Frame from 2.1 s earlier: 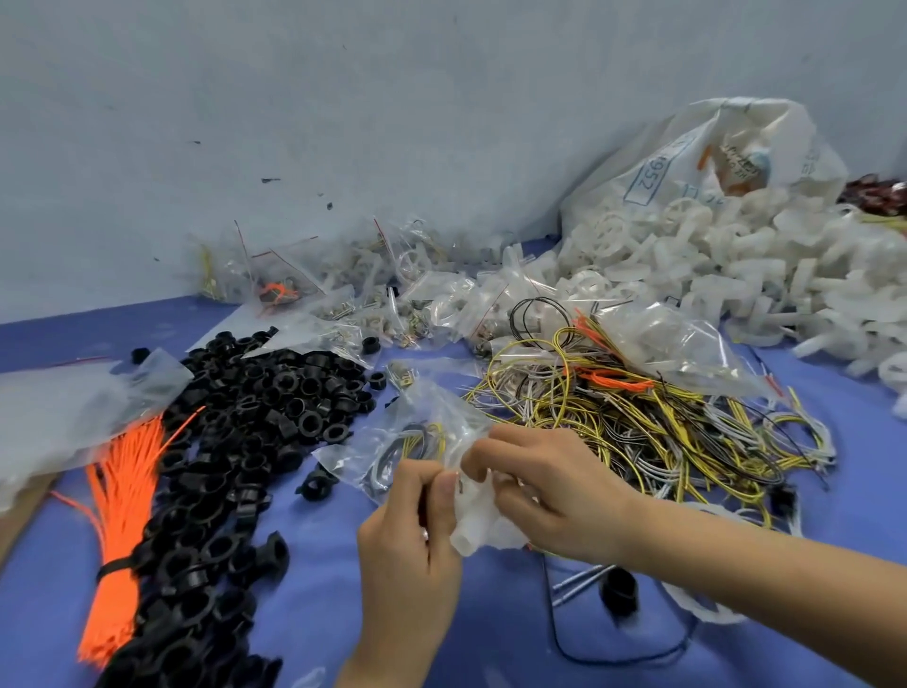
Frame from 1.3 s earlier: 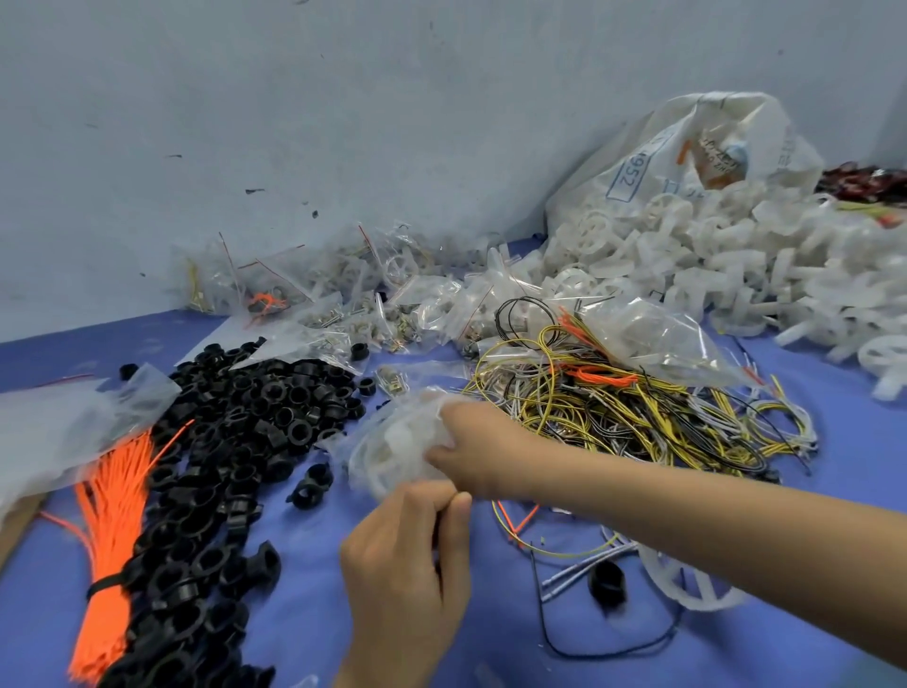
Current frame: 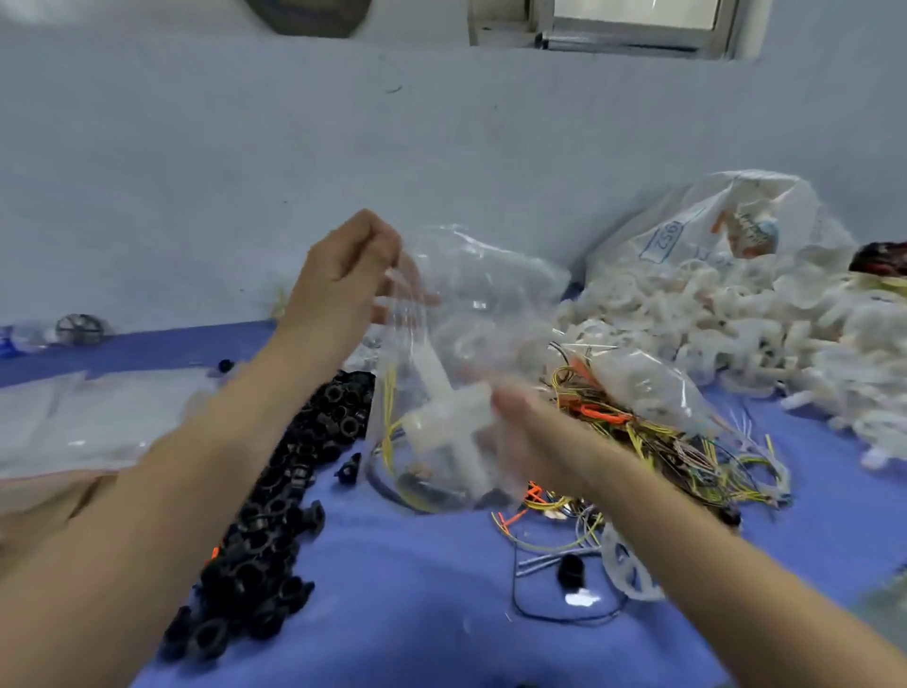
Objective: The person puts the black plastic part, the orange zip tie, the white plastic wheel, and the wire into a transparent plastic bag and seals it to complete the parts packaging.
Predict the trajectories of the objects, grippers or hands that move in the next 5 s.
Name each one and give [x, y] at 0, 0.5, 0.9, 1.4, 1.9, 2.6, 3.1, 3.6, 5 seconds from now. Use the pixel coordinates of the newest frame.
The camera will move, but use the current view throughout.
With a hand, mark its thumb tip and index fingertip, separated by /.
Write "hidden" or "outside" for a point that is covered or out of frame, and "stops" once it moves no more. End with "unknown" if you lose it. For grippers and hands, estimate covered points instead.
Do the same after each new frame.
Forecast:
clear zip bag with parts: [456, 376] [508, 378] [495, 435] [488, 458] [485, 465] [499, 477] [500, 490] [493, 482] [504, 439]
white plastic wheel: [451, 418] [491, 378] [483, 432] [496, 471] [499, 478] [496, 482] [492, 490] [487, 483] [495, 463]
left hand: [395, 235]/[398, 263] [433, 327]/[373, 282] [481, 492]/[458, 498] [471, 517]/[470, 459] [468, 507]/[442, 433] [473, 368]/[486, 349] [498, 390]/[511, 334] [484, 364]/[519, 369] [470, 348]/[455, 365]
right hand: [457, 397]/[431, 389] [504, 393]/[465, 406] [492, 437]/[472, 439] [523, 396]/[504, 388] [514, 393]/[529, 398] [508, 409]/[549, 372] [512, 438]/[446, 382] [518, 377]/[435, 362] [470, 360]/[473, 350]

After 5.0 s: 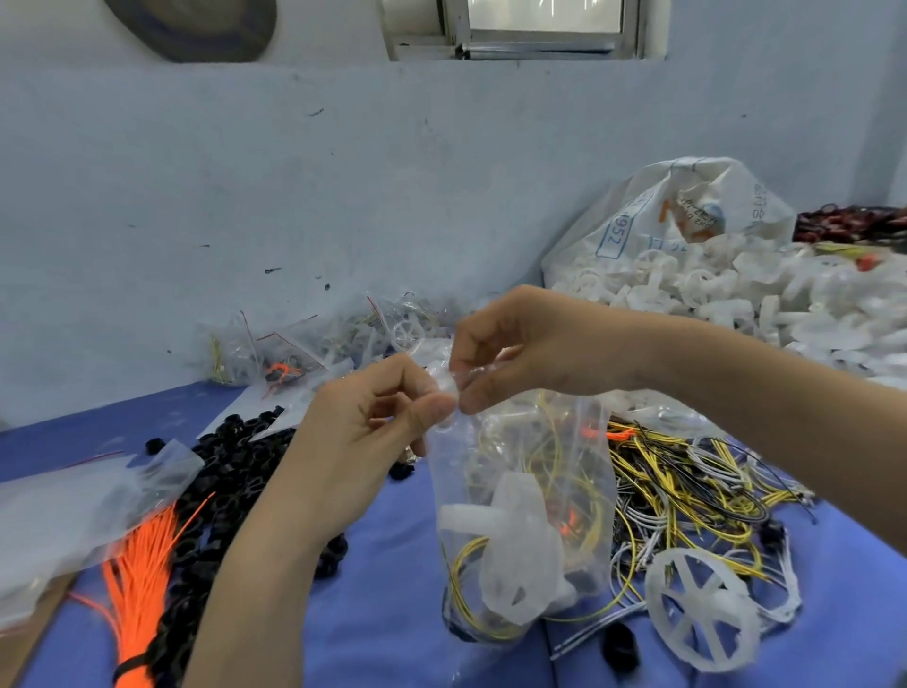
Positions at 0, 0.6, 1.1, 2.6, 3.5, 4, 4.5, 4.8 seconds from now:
clear zip bag with parts: [522, 511] [521, 515] [515, 516] [511, 523] [499, 514] [497, 511] stops
white plastic wheel: [516, 548] [512, 562] [503, 557] [501, 566] [495, 569] stops
left hand: [457, 398]/[439, 421] [442, 401]/[446, 421] [441, 407]/[443, 423] [470, 410]/[465, 423] [449, 403]/[437, 422] [445, 400]/[431, 423] stops
right hand: [456, 409]/[458, 395] [441, 404]/[436, 405] [444, 396]/[442, 397] [464, 404]/[461, 410] [481, 388]/[483, 390] [506, 382]/[506, 379] [526, 376]/[536, 374] [539, 381]/[594, 366]

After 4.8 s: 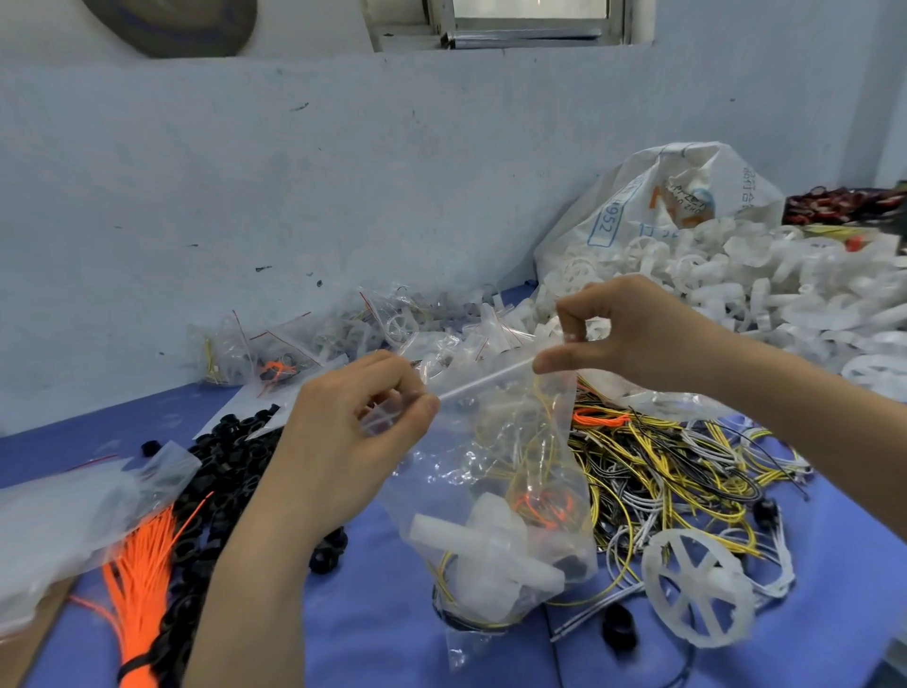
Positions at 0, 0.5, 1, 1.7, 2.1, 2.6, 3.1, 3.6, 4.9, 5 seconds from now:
clear zip bag with parts: [493, 494] [493, 490] [490, 495] [485, 514] [485, 495] [482, 466] hidden hidden hidden hidden
white plastic wheel: [489, 553] [490, 552] [487, 551] [480, 552] [479, 553] [419, 499] hidden hidden hidden hidden
clear zip bag with red stripe: [156, 479] [156, 479] [156, 479] [156, 479] [156, 479] [156, 479] [156, 479] [150, 479] [340, 491] [359, 467]
left hand: [441, 395]/[421, 418] [383, 401]/[372, 415] [388, 395]/[376, 418] [447, 406]/[428, 426] [410, 393]/[412, 408] [185, 431]/[204, 417] [217, 491]/[236, 501] [252, 494]/[224, 487] [192, 560]/[221, 504] [313, 497]/[311, 478]
right hand: [532, 368]/[586, 351] [535, 356]/[598, 350] [510, 378]/[502, 351] [466, 408]/[487, 414] [511, 423]/[486, 391] [386, 406]/[413, 428] [341, 486]/[363, 431] [419, 512]/[405, 489] [408, 476]/[404, 475] [426, 465]/[420, 461]

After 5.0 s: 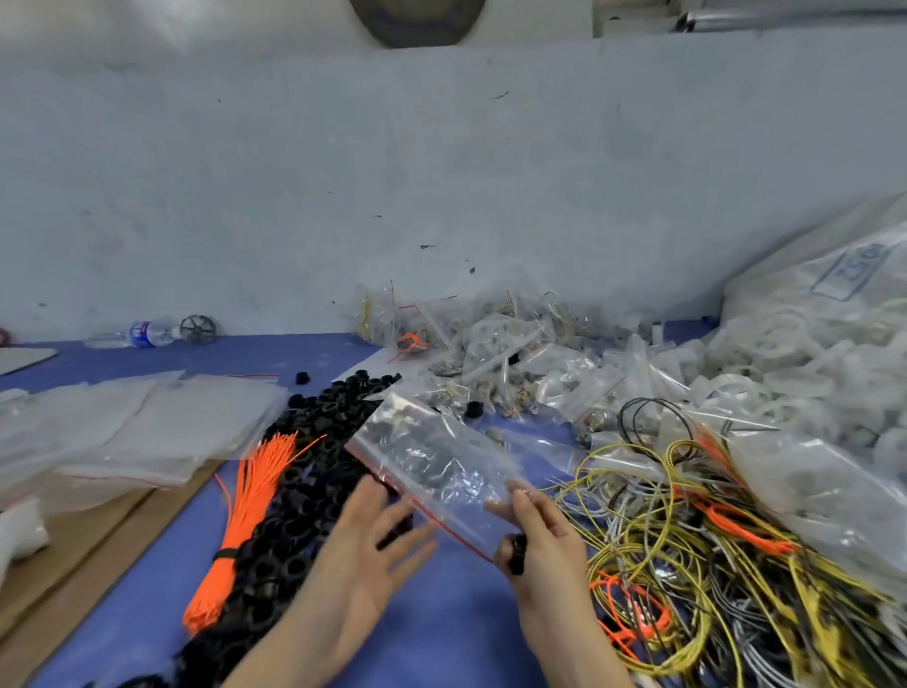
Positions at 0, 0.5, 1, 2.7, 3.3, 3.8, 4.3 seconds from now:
clear zip bag with red stripe: [437, 471] [411, 500] [397, 495] [425, 499] [426, 498] [450, 514] [481, 511]
black plastic part: [516, 553] hidden hidden [448, 533] [444, 536] hidden hidden
small packet of metal hardware: [522, 448] [522, 448] [522, 448] [522, 448] [514, 429] [477, 540] hidden
left hand: [383, 485]/[395, 461] [431, 551]/[427, 587] [390, 549]/[427, 520] [390, 533]/[393, 452] [391, 551]/[403, 476] [432, 554]/[440, 496] [427, 574]/[430, 489]
right hand: [506, 494]/[501, 487] [415, 512]/[441, 516] [394, 539]/[391, 537] [483, 372]/[466, 402] [508, 428]/[510, 409] [451, 556]/[414, 532] [449, 532]/[409, 501]

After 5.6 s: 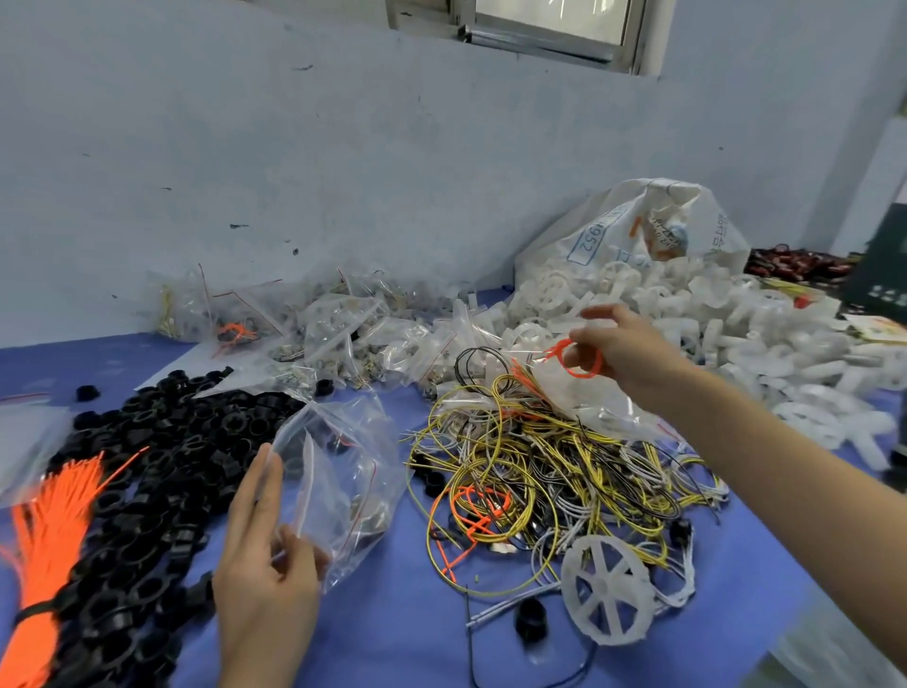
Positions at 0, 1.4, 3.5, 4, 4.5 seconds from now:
clear zip bag with red stripe: [340, 482] [356, 490] hidden hidden [421, 473]
small packet of metal hardware: [361, 514] [381, 524] hidden hidden hidden
looped orange zip tie: [574, 359] [651, 372] hidden hidden hidden
coiled yellow wire: hidden [633, 376] hidden hidden [429, 583]
left hand: [290, 532]/[275, 455] [308, 532]/[307, 452] unknown
right hand: [571, 332]/[572, 320] [659, 369]/[659, 342] unknown

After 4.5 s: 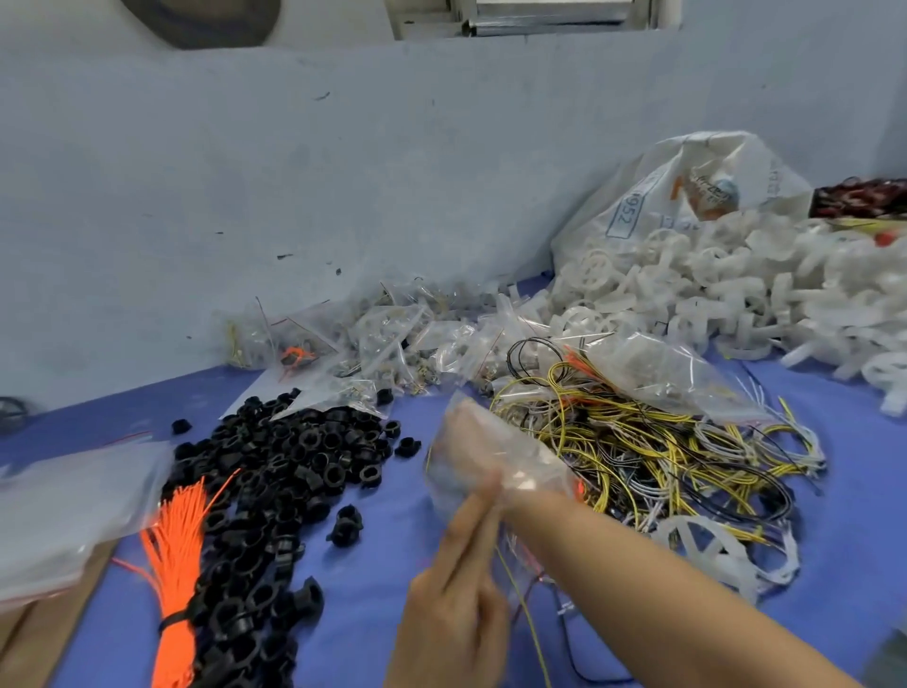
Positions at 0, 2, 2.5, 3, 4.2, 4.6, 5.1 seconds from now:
clear zip bag with red stripe: [489, 468] hidden hidden hidden [463, 482] [450, 479] [450, 497]
white plastic wheel: hidden [899, 371] hidden hidden [470, 502] [423, 539] [445, 535]

